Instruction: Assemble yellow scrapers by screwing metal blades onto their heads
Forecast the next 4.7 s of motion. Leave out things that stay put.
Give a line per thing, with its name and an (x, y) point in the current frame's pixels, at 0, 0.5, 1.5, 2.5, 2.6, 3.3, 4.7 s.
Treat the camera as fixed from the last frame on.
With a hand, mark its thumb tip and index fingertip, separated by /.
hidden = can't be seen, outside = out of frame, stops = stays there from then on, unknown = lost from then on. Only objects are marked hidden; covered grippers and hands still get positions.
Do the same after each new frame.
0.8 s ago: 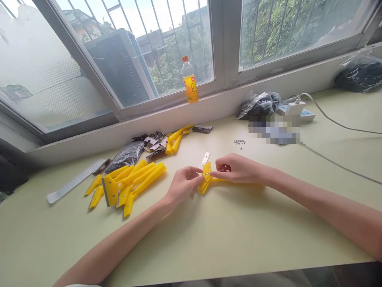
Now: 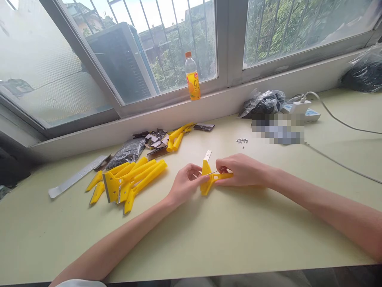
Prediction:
yellow scraper body with handle: (215, 178) (216, 178) (213, 182) (217, 179) (217, 180) (216, 181) (214, 186)
yellow clamp plate: (206, 175) (207, 178) (206, 178) (203, 181) (203, 181) (206, 181) (207, 185)
small screwdriver: (215, 172) (219, 177) (211, 182) (214, 178) (214, 180) (214, 181) (212, 187)
left hand: (211, 176)/(204, 172) (209, 176)/(203, 176) (208, 176)/(204, 185) (207, 180)/(201, 183) (207, 175)/(201, 178) (210, 175)/(205, 175) (211, 179)/(202, 187)
right hand: (217, 184)/(226, 174) (216, 183)/(219, 171) (217, 183)/(202, 176) (219, 183)/(205, 169) (219, 183)/(205, 170) (219, 185)/(204, 172) (219, 186)/(202, 178)

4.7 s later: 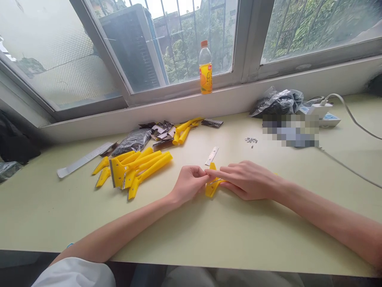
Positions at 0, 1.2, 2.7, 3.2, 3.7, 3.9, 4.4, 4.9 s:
yellow scraper body with handle: (218, 182) (218, 180) hidden (220, 184) (220, 186) (222, 187) (230, 186) (230, 186)
yellow clamp plate: (211, 180) (212, 178) hidden (215, 186) (216, 186) (217, 187) (221, 193) (220, 191)
metal scraper blade: (212, 155) (211, 157) (209, 178) (212, 182) (212, 183) (212, 186) (214, 191) (213, 190)
small screwdriver: (217, 183) (216, 185) hidden (221, 188) (221, 190) (223, 192) (230, 203) (229, 203)
left hand: (216, 175)/(206, 182) (206, 162)/(203, 173) (209, 174)/(207, 181) (212, 178)/(211, 186) (211, 183)/(211, 188) (212, 184)/(211, 188) (216, 189)/(212, 192) (216, 186)/(211, 191)

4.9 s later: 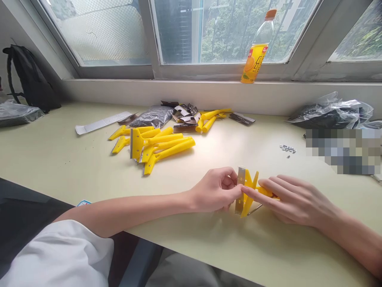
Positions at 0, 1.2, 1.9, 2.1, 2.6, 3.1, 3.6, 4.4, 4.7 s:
yellow scraper body with handle: (261, 191) (262, 191) (261, 189) (260, 189) (276, 196) (271, 212) (276, 221) (275, 197) (276, 197)
yellow clamp plate: (247, 193) (245, 194) (243, 189) (240, 190) (254, 188) (270, 216) (277, 226) (254, 192) (245, 192)
metal scraper blade: (240, 190) (238, 192) (236, 186) (234, 184) (245, 188) (269, 223) (277, 236) (244, 192) (248, 202)
small screwdriver: (257, 209) (258, 211) (258, 209) (255, 210) (271, 195) (277, 242) (278, 252) (271, 195) (316, 178)
left hand: (250, 188)/(238, 190) (250, 187)/(250, 199) (258, 191)/(253, 190) (257, 191)/(249, 189) (252, 203)/(248, 202) (246, 214)/(239, 219) (252, 228)/(239, 228) (256, 207)/(257, 203) (244, 196)/(247, 196)
right hand: (269, 193)/(244, 190) (268, 194)/(245, 191) (262, 192)/(247, 184) (261, 193)/(246, 186) (260, 198)/(256, 200) (280, 216)/(264, 205) (279, 217)/(264, 213) (260, 199)/(265, 200) (283, 174)/(290, 179)

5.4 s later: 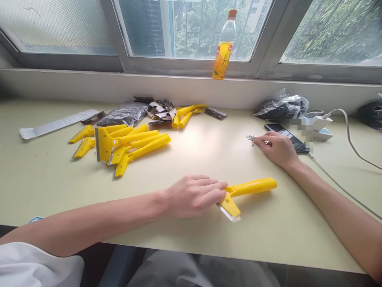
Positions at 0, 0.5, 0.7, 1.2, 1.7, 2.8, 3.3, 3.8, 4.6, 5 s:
yellow scraper body with handle: (244, 190) (241, 189) (240, 188) (231, 199) (232, 198) (230, 170) (229, 169) (231, 170) (223, 173) (227, 172)
yellow clamp plate: (229, 206) (228, 206) (228, 206) (229, 202) (231, 206) (209, 165) (206, 163) (209, 163) (211, 167) (210, 167)
metal scraper blade: (227, 214) (226, 215) (226, 216) (226, 209) (229, 213) (204, 162) (201, 159) (204, 161) (206, 166) (205, 168)
small screwdriver: (266, 143) (256, 142) (262, 139) (244, 210) (248, 200) (265, 144) (249, 141) (272, 144) (232, 188) (229, 186)
left hand: (220, 198)/(221, 201) (220, 199)/(220, 201) (219, 199)/(218, 201) (213, 192)/(215, 200) (213, 196)/(217, 202) (215, 177)/(209, 169) (218, 172)/(207, 164) (217, 175)/(209, 166) (216, 180)/(214, 172) (216, 181)/(212, 172)
right hand: (255, 141)/(253, 141) (258, 140)/(258, 143) (259, 137)/(260, 140) (229, 187)/(225, 188) (234, 199)/(233, 206) (253, 144)/(253, 141) (253, 146)/(252, 150) (246, 152)/(245, 150) (224, 172)/(216, 172) (221, 171)/(216, 171)

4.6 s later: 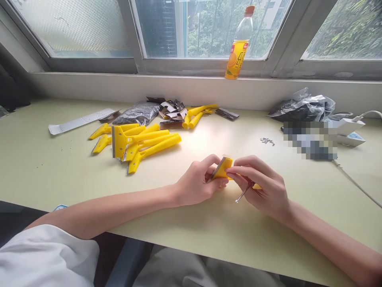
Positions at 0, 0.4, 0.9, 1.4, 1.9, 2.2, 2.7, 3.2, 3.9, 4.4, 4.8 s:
yellow scraper body with handle: (236, 175) (239, 175) (238, 174) (224, 157) (218, 143) stops
yellow clamp plate: (223, 168) (222, 169) (223, 170) (210, 155) (205, 145) (206, 147) stops
metal scraper blade: (217, 167) (216, 169) (218, 170) (205, 152) (201, 144) (203, 146) stops
small screwdriver: (245, 191) (242, 189) (245, 187) (258, 150) (236, 164) (236, 164) (235, 164) (235, 164) (236, 164) stops
left hand: (227, 183)/(225, 173) (228, 183)/(224, 174) (227, 184)/(223, 175) (222, 162)/(212, 154) (214, 154)/(202, 151) (214, 155)/(202, 153) stops
right hand: (236, 175)/(229, 175) (234, 174)/(228, 173) (234, 172)/(233, 173) (244, 159)/(236, 154) (238, 169)/(232, 167) (236, 169)/(230, 166) (236, 169)/(229, 166) (236, 169)/(230, 166) (236, 169)/(230, 167) (236, 167)/(229, 166) (238, 168)/(232, 155)

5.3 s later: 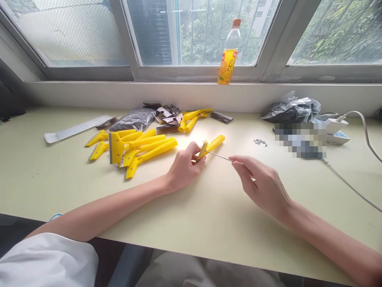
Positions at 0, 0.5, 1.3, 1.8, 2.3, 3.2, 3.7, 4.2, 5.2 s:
right hand: (235, 168)/(231, 163) (235, 168)/(235, 177) (234, 169)/(240, 179) (233, 167)/(236, 179) (232, 168)/(233, 177) (234, 167)/(232, 173) (229, 168)/(231, 171) (230, 168)/(232, 169) (232, 160)/(231, 176)

